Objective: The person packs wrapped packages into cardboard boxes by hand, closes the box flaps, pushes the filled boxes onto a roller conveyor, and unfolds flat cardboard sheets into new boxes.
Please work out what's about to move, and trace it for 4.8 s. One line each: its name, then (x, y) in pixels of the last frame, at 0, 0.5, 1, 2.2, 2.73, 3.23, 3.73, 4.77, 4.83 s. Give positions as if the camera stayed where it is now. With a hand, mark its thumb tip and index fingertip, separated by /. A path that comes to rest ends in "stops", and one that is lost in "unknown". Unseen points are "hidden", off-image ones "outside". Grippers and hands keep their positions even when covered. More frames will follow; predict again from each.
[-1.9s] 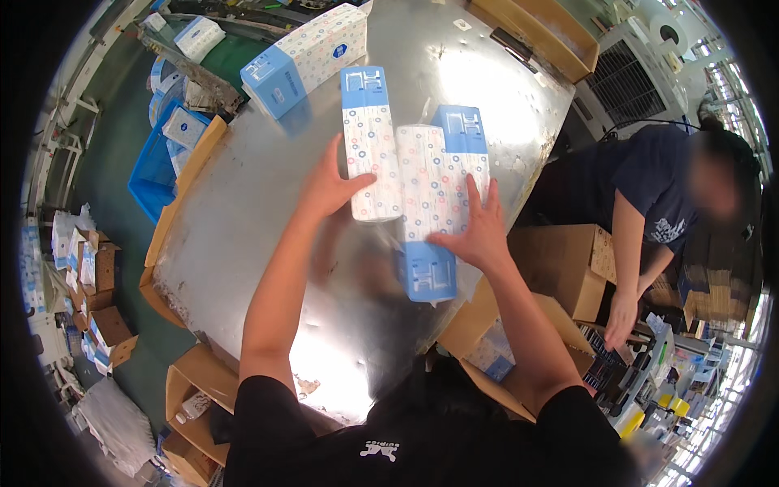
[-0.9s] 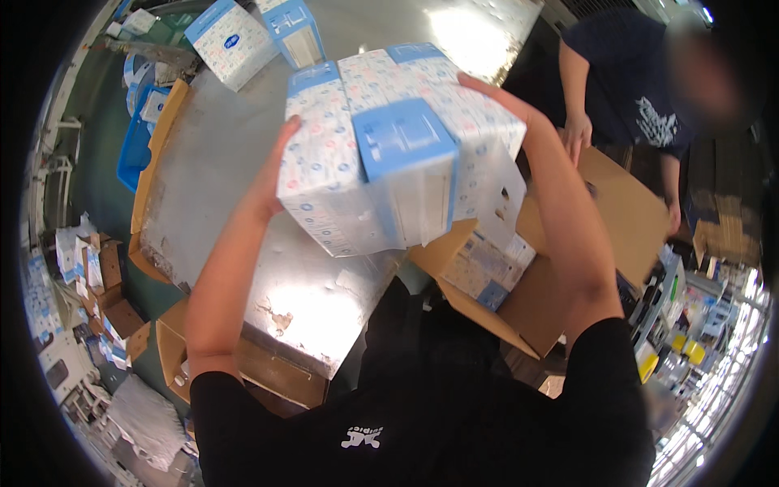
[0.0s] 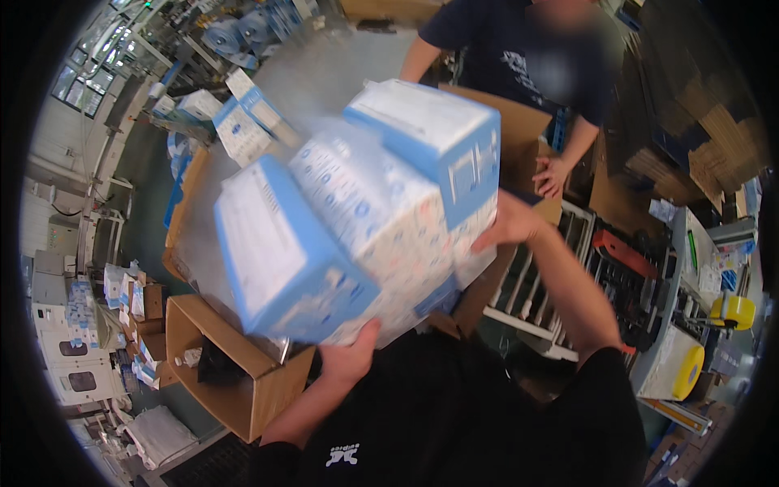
bunch of three blue and white tissue packs: (363, 213) (399, 253) (405, 238) (426, 253) (419, 252) (419, 252) (472, 256) hidden hidden
brown and navy cardboard box: (475, 298) (475, 298) (475, 298) (475, 298) (408, 263) (454, 286) (448, 269) (565, 242) (576, 240)
left hand: (371, 320)/(362, 302) (381, 289)/(373, 250) (392, 243)/(429, 202) (383, 241)/(417, 211) (380, 211)/(394, 194) (400, 255)/(413, 255) (446, 251)/(465, 229) (563, 222)/(547, 193) (569, 220)/(554, 191)
right hand: (473, 256)/(452, 201) (482, 255)/(473, 232) (451, 294)/(462, 273) (428, 276)/(451, 227) (503, 289)/(514, 287) (457, 312)/(484, 288) (489, 291)/(534, 291) (597, 237)/(616, 236) (594, 237)/(614, 236)

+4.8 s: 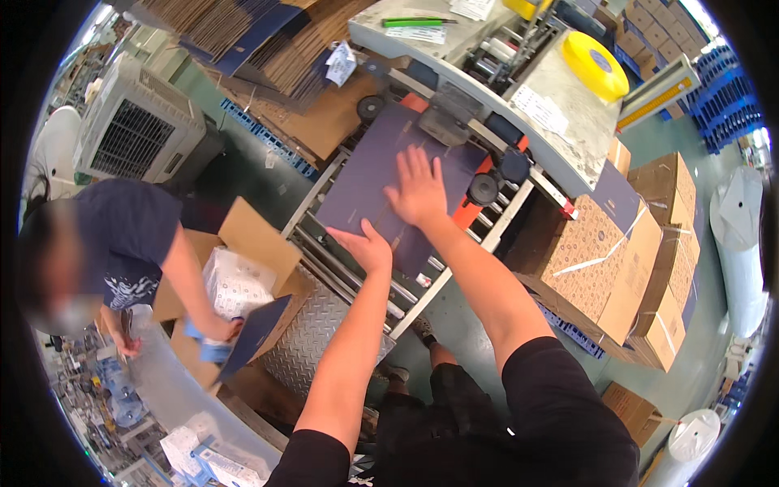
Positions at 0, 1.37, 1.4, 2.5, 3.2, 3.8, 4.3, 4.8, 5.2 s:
brown and navy cardboard box: (609, 253) (594, 233) (590, 230) (344, 484) (327, 482) (341, 466) (390, 426) (357, 453) (349, 403)
left hand: (361, 217)/(324, 225) (343, 365)/(338, 351) (343, 367)/(338, 354) (342, 430)/(314, 412) (304, 422)/(272, 422) (308, 448)/(266, 433) (393, 418)/(382, 397) (341, 432)/(316, 421) (312, 429)/(302, 416)
right hand: (389, 193)/(398, 159) (563, 296)/(574, 300) (557, 296)/(571, 295) (446, 461)/(424, 453) (443, 459)/(423, 433) (476, 402)/(472, 388) (498, 434)/(469, 405) (467, 392)/(455, 365) (473, 308)/(468, 307)

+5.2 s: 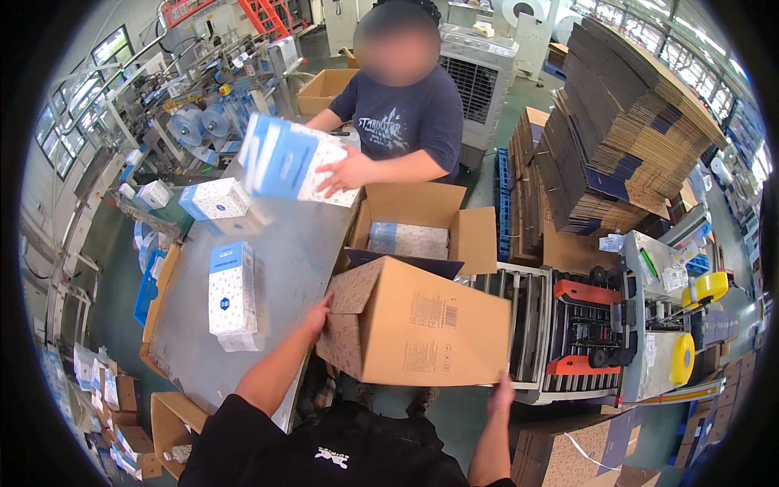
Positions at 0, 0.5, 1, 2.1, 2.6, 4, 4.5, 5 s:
brown and navy cardboard box: (414, 323) (450, 330) (444, 332) (422, 342) stops
blue and white tissue pack: (231, 292) (231, 292) (231, 292) (224, 279) (247, 291) (418, 314) (409, 362) (413, 362)
blue and white tissue pack: (217, 201) (217, 201) (217, 201) (217, 201) (284, 201) (533, 297) (428, 340) (427, 344)
blue and white tissue pack: hidden hidden hidden (155, 215) (155, 215) (155, 215) (155, 215) (261, 185)
left hand: (334, 306)/(337, 295) (403, 340)/(397, 308) (369, 334)/(363, 306) (272, 308)/(239, 285) (276, 315)/(252, 309) (379, 327)/(392, 296) (396, 368)/(412, 356) (291, 202)/(293, 173)
right hand: (502, 373)/(496, 372) (401, 389)/(401, 379) (500, 377)/(506, 375) (325, 265)/(322, 245) (323, 192)/(321, 168) (518, 332)/(536, 300) (443, 368)/(439, 346) (430, 350)/(432, 343)

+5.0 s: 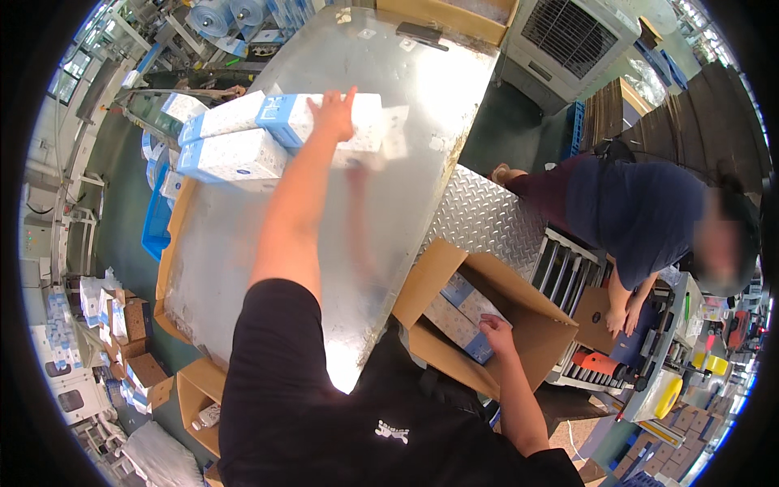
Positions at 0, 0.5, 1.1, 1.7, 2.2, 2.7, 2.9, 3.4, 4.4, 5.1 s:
blue and white tissue pack: (319, 119) (538, 277) (480, 286) (458, 297) (468, 298) (468, 287) (468, 287) hidden hidden hidden
blue and white tissue pack: (231, 156) (231, 156) (231, 156) (231, 156) (231, 156) (231, 156) (231, 156) (326, 175) (384, 166) (388, 189)
blue and white tissue pack: (223, 119) (223, 119) (223, 119) (223, 119) (223, 119) (223, 119) (223, 119) (223, 119) (338, 183) (358, 200)
blue and white tissue pack: hidden hidden hidden hidden hidden (244, 102) (244, 102) (244, 102) (257, 121) (322, 204)
left hand: (349, 129)/(355, 89) (450, 310)/(461, 328) (451, 384)/(445, 372) (461, 394)/(458, 382) (300, 397)/(291, 391) (418, 341)/(436, 326) (320, 230)/(323, 205) (292, 165)/(308, 130) (237, 143)/(227, 116) (311, 197)/(319, 196)
right hand: (480, 323)/(482, 313) (529, 307)/(563, 243) (497, 313)/(515, 285) (485, 304)/(494, 284) (449, 301)/(440, 279) (506, 317)/(507, 310) (513, 324)/(514, 315) (413, 257)/(413, 235) (386, 196)/(417, 164) (397, 203)/(393, 206)

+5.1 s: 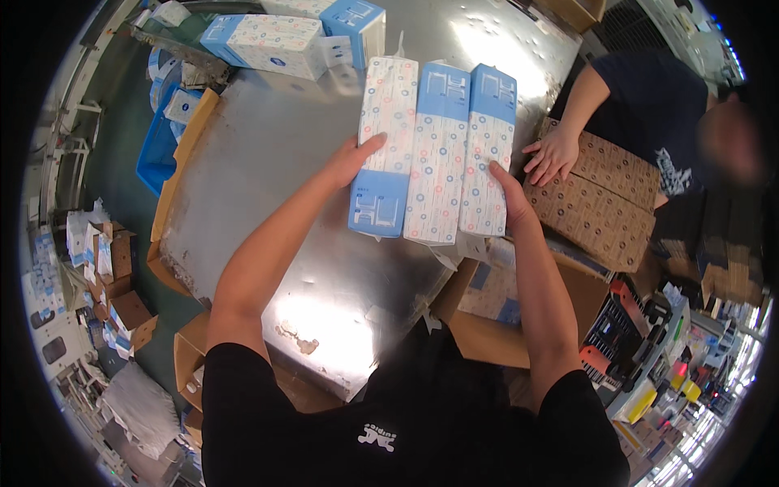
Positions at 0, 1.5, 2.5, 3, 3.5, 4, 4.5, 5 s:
blue and white tissue pack: (489, 151) (587, 315) (545, 246) (461, 319) (489, 287) stops
blue and white tissue pack: (438, 153) hidden hidden hidden (497, 252) (485, 236) (491, 264) (506, 254)
blue and white tissue pack: (383, 149) (519, 218) (526, 185) (478, 251) (549, 229) (582, 206) (564, 258) (559, 238)
left hand: (383, 139)/(382, 139) (476, 233)/(504, 196) (503, 177)/(525, 161) (477, 253)/(477, 210) (492, 246)/(532, 190) (513, 217)/(555, 148) (505, 289)/(535, 241) (465, 248)/(491, 232)
right hand: (486, 167)/(471, 168) (573, 356)/(601, 343) (549, 270)/(564, 246) (498, 330)/(501, 326) (519, 266)/(524, 254) (511, 222)/(524, 198) (502, 226)/(505, 206) (546, 298)/(552, 292)

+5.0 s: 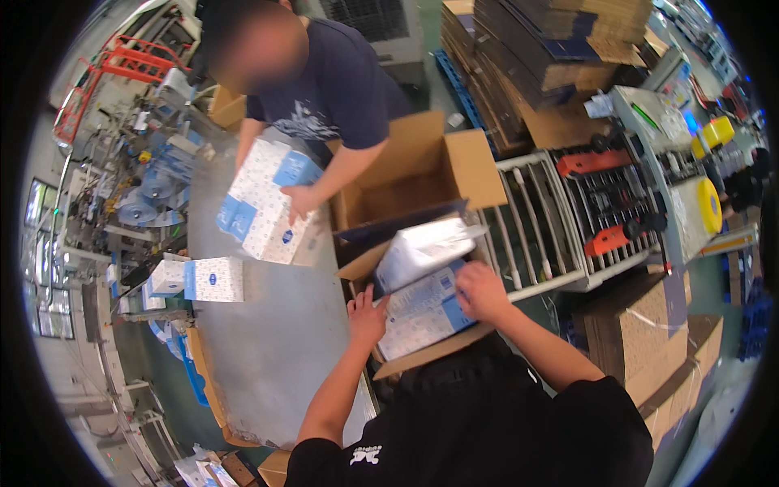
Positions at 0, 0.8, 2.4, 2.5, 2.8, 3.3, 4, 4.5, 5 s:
brown and navy cardboard box: (420, 304) (403, 297) (477, 265) (489, 255) (523, 209) (560, 176) (568, 138) hidden hidden
flat brown and navy cardboard sheet: (651, 335) (651, 335) (651, 335) (651, 335) (651, 335) (651, 335) (644, 304) (641, 304) (568, 324)
blue and white tissue pack: (424, 251) (393, 266) hidden hidden hidden hidden hidden hidden hidden
left hand: (383, 315)/(387, 291) (412, 282)/(421, 257) (443, 268)/(422, 252) (454, 264)/(431, 252) (500, 215)/(476, 202) (544, 178)/(528, 156) (397, 303)/(398, 294) (441, 295)/(446, 285) (458, 308)/(435, 264)
right hand: (463, 296)/(462, 287) (478, 274)/(484, 278) (535, 215)/(534, 218) (537, 200)/(541, 197) (522, 194)/(537, 176) (564, 171)/(581, 159) (596, 350)/(601, 356) (597, 358)/(609, 350) (525, 368)/(529, 357)

